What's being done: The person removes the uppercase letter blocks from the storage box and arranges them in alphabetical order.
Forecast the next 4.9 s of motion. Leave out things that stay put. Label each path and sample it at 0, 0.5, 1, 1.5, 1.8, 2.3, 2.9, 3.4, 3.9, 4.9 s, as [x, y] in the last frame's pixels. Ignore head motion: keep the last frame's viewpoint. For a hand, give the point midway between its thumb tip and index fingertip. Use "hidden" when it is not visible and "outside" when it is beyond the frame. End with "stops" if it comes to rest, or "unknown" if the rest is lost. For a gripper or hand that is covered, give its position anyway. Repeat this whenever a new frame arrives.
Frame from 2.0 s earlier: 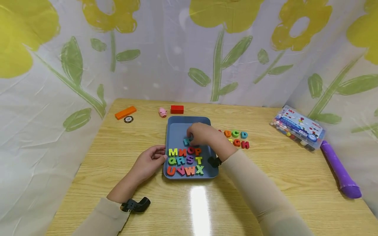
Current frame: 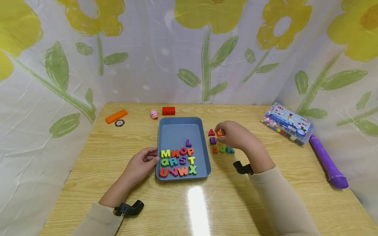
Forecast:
purple letter L block: [188, 143] [188, 142] [185, 140] [185, 140] [184, 140] [226, 134] [240, 150] stops
yellow letter M block: [165, 153] [165, 153] [165, 153] [165, 153] [165, 153] [165, 153] [165, 153] [165, 153] [165, 153] [168, 144]
right hand: [211, 137] [186, 143] [183, 143] [183, 143] [184, 140] [222, 137] [237, 152] [232, 146] [171, 144] [169, 146]

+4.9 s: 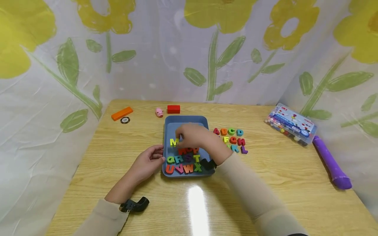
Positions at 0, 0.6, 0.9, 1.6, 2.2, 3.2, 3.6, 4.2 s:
yellow letter M block: [174, 142] [224, 151] [222, 156] stops
red-orange letter N block: [182, 151] [182, 151] [182, 151] [182, 151] [181, 150] [226, 143] [234, 156] [230, 155]
right hand: [174, 144] [222, 154] [220, 159] [203, 140] [177, 150] [221, 146] [230, 158] [226, 157]

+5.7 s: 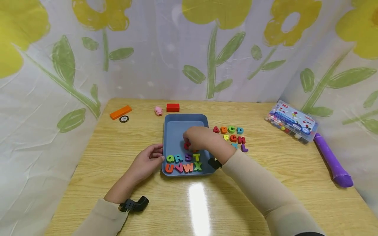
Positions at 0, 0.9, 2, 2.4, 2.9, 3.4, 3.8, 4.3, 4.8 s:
crimson letter O block: [187, 145] [239, 153] stops
orange letter P block: [196, 148] [196, 148] [196, 148] [196, 148] [193, 146] [206, 135] [245, 145] [248, 157] [247, 156]
right hand: [184, 147] [233, 154] [214, 137] [193, 143] [190, 146] [202, 138] [240, 146] [242, 157] [241, 154]

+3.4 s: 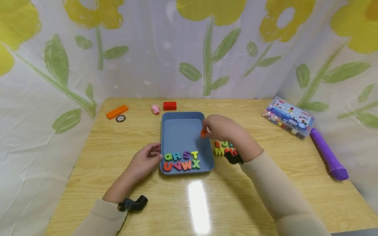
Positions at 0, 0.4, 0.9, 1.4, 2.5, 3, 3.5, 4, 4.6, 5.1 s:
orange letter P block: [204, 133] [243, 142] [246, 153] stops
green letter Q block: [168, 157] [168, 157] [168, 157] [168, 157] [167, 156] [167, 156] [195, 138] [222, 157] [220, 161] [220, 161]
right hand: [200, 136] [238, 143] [240, 154] [239, 151] [165, 157] [165, 157] [190, 141] [217, 160] [213, 152] [173, 151]

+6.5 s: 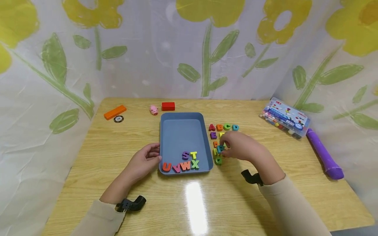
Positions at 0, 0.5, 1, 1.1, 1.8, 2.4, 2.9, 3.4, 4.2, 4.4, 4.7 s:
teal letter R block: [220, 149] [229, 161] stops
purple letter S block: [185, 155] [185, 155] [185, 155] [185, 155] [185, 152] [213, 141] [239, 160] [238, 162] hidden hidden hidden
right hand: [215, 150] [224, 163] [207, 153] [197, 151] [182, 154] [208, 145] [234, 161] [233, 162] [188, 152] stops

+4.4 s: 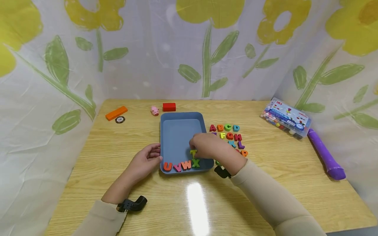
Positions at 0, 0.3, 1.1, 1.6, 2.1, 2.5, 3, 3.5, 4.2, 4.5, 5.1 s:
yellow letter T block: [194, 153] [193, 152] [249, 160] stops
orange-red letter U block: [168, 167] [168, 167] [168, 167] [168, 167] [168, 167] [167, 166] [186, 152] [225, 166] [222, 172] stops
right hand: [190, 154] [189, 153] [242, 160] [237, 157] [173, 158] [166, 166] [182, 155] [219, 168] [209, 164] [180, 161] [176, 163]

